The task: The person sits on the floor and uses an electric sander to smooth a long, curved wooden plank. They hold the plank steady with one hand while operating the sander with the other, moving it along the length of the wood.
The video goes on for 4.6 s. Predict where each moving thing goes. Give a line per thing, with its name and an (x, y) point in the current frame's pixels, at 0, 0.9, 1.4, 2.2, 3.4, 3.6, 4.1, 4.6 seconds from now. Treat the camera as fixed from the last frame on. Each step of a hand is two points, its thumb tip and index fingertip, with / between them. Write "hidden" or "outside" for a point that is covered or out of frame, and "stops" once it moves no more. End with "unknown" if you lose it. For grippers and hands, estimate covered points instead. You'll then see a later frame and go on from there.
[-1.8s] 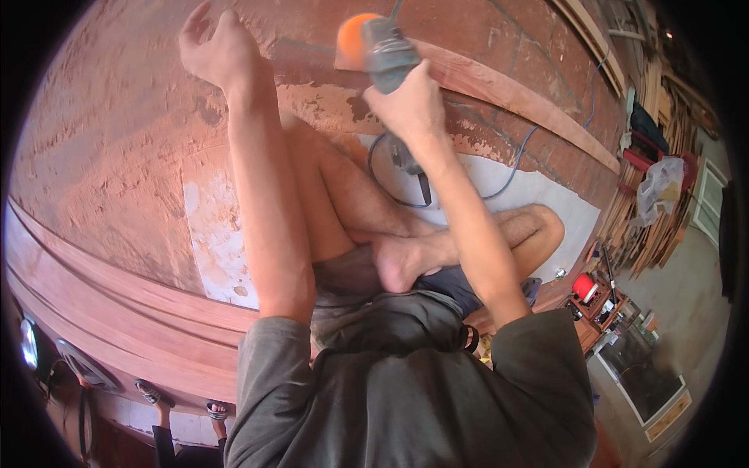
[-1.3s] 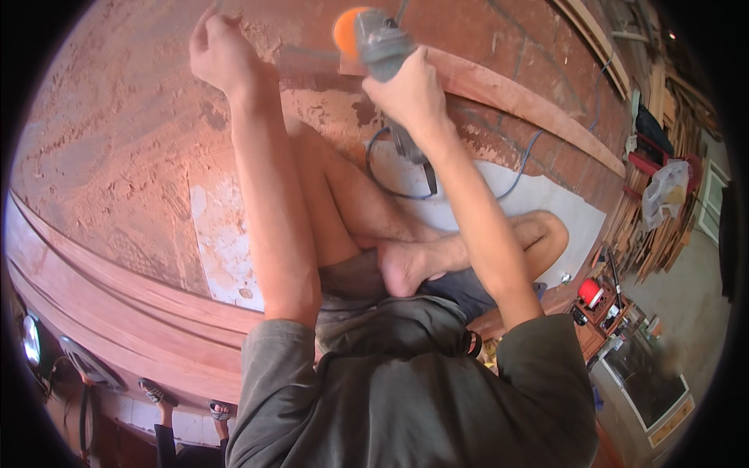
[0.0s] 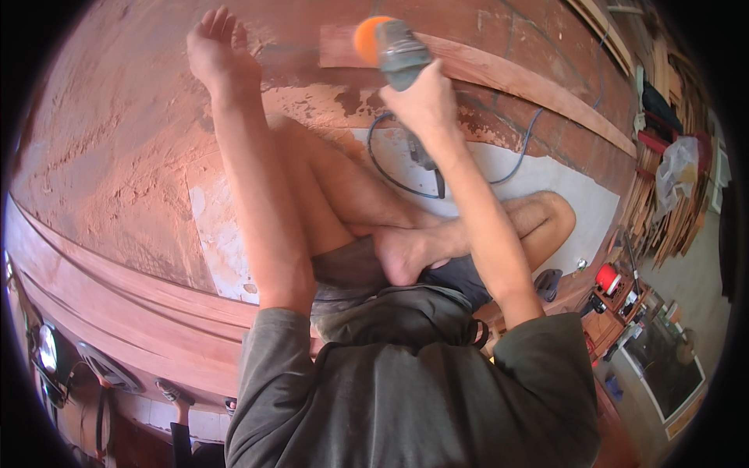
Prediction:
electric sander with orange disc: (404, 66) (389, 65) (518, 111) (494, 77) (506, 94) (550, 119) (531, 91) (517, 92)
long reddish wooden plank: (503, 73) (503, 73) (503, 73) (452, 57) (478, 64) (501, 70) (502, 70) (494, 67)
left hand: (193, 31)/(211, 13) (261, 2)/(259, 0) (335, 39)/(314, 9) (332, 62)/(333, 21) (323, 64)/(330, 20) (325, 63)/(331, 20) (315, 64)/(319, 20) (336, 62)/(348, 14)
right hand: (388, 90)/(427, 69) (389, 97)/(422, 77) (496, 115)/(526, 116) (477, 88)/(508, 88) (493, 109)/(519, 107) (533, 120)/(555, 126) (515, 102)/(539, 101) (510, 109)/(531, 106)

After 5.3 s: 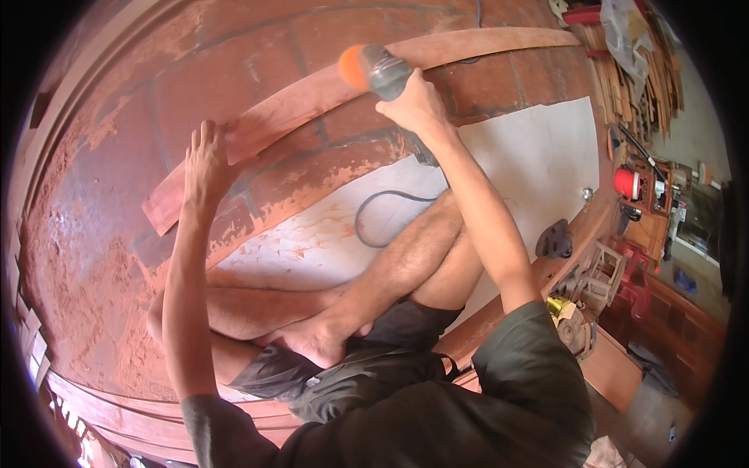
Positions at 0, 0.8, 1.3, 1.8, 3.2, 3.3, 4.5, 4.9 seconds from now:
electric sander with orange disc: (391, 78) (298, 113) (424, 76) (400, 87) (395, 63) (406, 56) (401, 86) (354, 107)
long reddish wooden plank: (328, 89) (246, 142) (276, 120) (288, 108) (290, 109) (291, 105) (290, 111) (260, 136)
left hand: (244, 159)/(226, 126) (160, 250)/(141, 220) (162, 250)/(142, 221) (157, 253)/(140, 225) (154, 257)/(136, 228) (155, 256)/(136, 227) (200, 208)/(183, 175) (183, 233)/(166, 199)
right hand: (384, 105)/(416, 79) (314, 143)/(334, 98) (408, 97)/(439, 77) (400, 114)/(428, 87) (395, 85)/(415, 69) (401, 79)/(419, 66) (410, 112)/(425, 84) (367, 133)/(378, 94)

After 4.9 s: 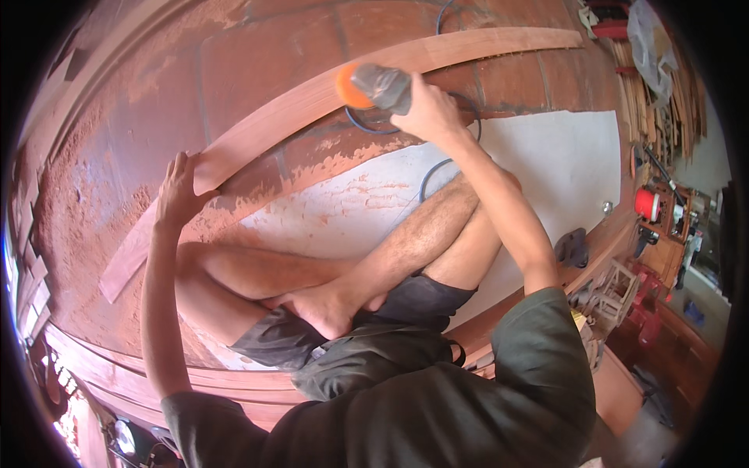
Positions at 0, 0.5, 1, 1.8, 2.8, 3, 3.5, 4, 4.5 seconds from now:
electric sander with orange disc: (390, 90) (402, 64) (482, 71) (458, 55) (464, 45) (442, 67) (459, 66) (450, 77) (462, 75)
long reddish wooden plank: (298, 108) (304, 105) (319, 99) (316, 97) (314, 96) (312, 103) (314, 96) (314, 94) (319, 93)
left hand: (211, 191)/(199, 156) (212, 194)/(202, 151) (211, 197)/(200, 151) (206, 201)/(194, 157) (207, 200)/(196, 156) (207, 202)/(196, 158) (202, 202)/(190, 157) (247, 153)/(232, 115) (277, 143)/(261, 108)
right hand: (400, 115)/(413, 81) (404, 91)/(425, 67) (469, 86)/(497, 77) (453, 76)/(478, 61) (455, 62)/(482, 51) (440, 86)/(466, 69) (455, 87)/(480, 74) (445, 100)/(472, 83) (460, 98)/(482, 78)

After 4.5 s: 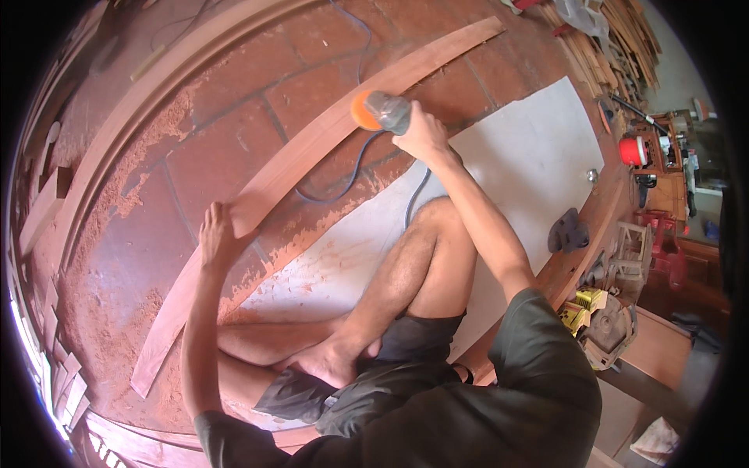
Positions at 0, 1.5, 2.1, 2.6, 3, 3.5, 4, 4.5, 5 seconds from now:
electric sander with orange disc: (393, 115) (408, 79) (418, 76) (415, 97) (400, 104) (382, 110) (373, 129) (398, 98) (350, 134)
long reddish wooden plank: (275, 178) (273, 190) (278, 183) (276, 187) (278, 185) (269, 181) (247, 215) (252, 215) (256, 212)
left hand: (253, 232)/(231, 205) (217, 287)/(196, 257) (219, 286)/(198, 257) (217, 288)/(195, 259) (218, 291)/(196, 260) (234, 258)/(213, 222) (188, 316)/(167, 285) (231, 266)/(202, 238) (223, 268)/(200, 241)
right hand: (398, 138)/(413, 110) (400, 99)/(425, 80) (411, 97)/(438, 82) (415, 119)/(437, 97) (402, 124)/(421, 104) (391, 130)/(404, 107) (381, 150)/(390, 124) (393, 119)/(411, 97) (367, 155)/(377, 128)

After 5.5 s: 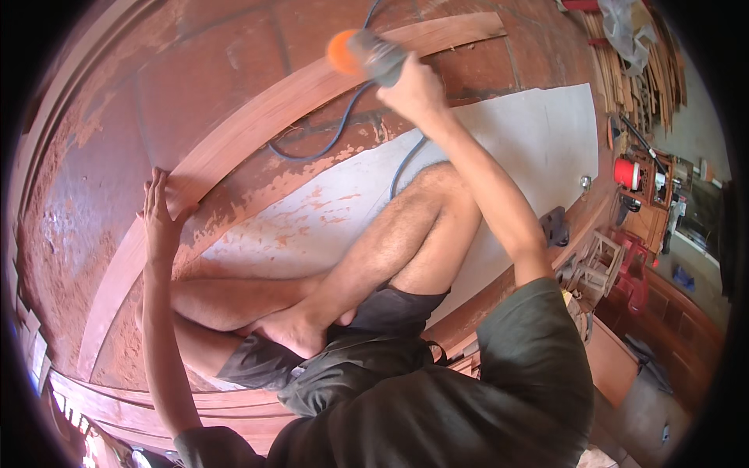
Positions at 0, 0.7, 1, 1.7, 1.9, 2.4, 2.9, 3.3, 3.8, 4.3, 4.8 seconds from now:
electric sander with orange disc: (383, 61) (393, 74) (473, 46) (486, 58) (450, 57) (473, 69) (393, 97) (451, 61) (413, 79) (441, 84) (513, 80)
long reddish wooden plank: (228, 145) (237, 135) (250, 126) (249, 125) (217, 148) (179, 167) (200, 178) (219, 163) (216, 161) (221, 156) (225, 155)
left hand: (189, 206)/(164, 173) (183, 208)/(162, 174) (184, 207)/(164, 171) (185, 204)/(165, 168) (197, 203)/(178, 161) (178, 202)/(157, 161) (159, 243)/(140, 209) (157, 245)/(142, 209) (151, 248)/(138, 210) stops
right hand: (387, 89)/(407, 67) (399, 100)/(418, 73) (459, 64)/(485, 56) (472, 72)/(498, 70) (438, 72)/(463, 62) (456, 84)/(474, 65) (402, 120)/(416, 91) (444, 82)/(470, 66) (422, 106)/(443, 82) (437, 108)/(465, 89) (499, 90)/(526, 90)

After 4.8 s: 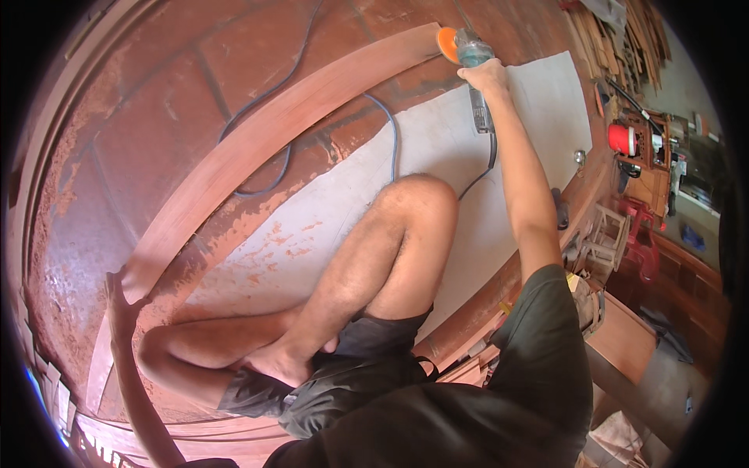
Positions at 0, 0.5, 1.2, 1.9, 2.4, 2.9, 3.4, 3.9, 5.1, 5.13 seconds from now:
electric sander with orange disc: (474, 60) (453, 35) (446, 46) (564, 177) (562, 148) (558, 116) (551, 80) (566, 146) (557, 98) (539, 87)
long reddish wooden plank: (193, 199) (189, 198) (163, 231) (109, 339) (185, 391) (191, 460) (187, 435) (223, 460) outside outside
left hand: (143, 301)/(123, 267) (143, 301)/(122, 267) (153, 279)/(126, 242) (126, 365)/(90, 324) (170, 422)/(147, 399) (206, 379)/(206, 413) (172, 416)/(168, 427) outside (95, 273)/(66, 258) (93, 252)/(64, 232)
right hand: (460, 73)/(491, 68) (439, 46)/(470, 41) (423, 61)/(466, 57) (504, 115)/(530, 107) (482, 111)/(509, 99) (436, 96)/(464, 79) (445, 97)/(469, 79) (552, 145)/(570, 134) (540, 70)/(577, 77) (522, 66)/(555, 69)

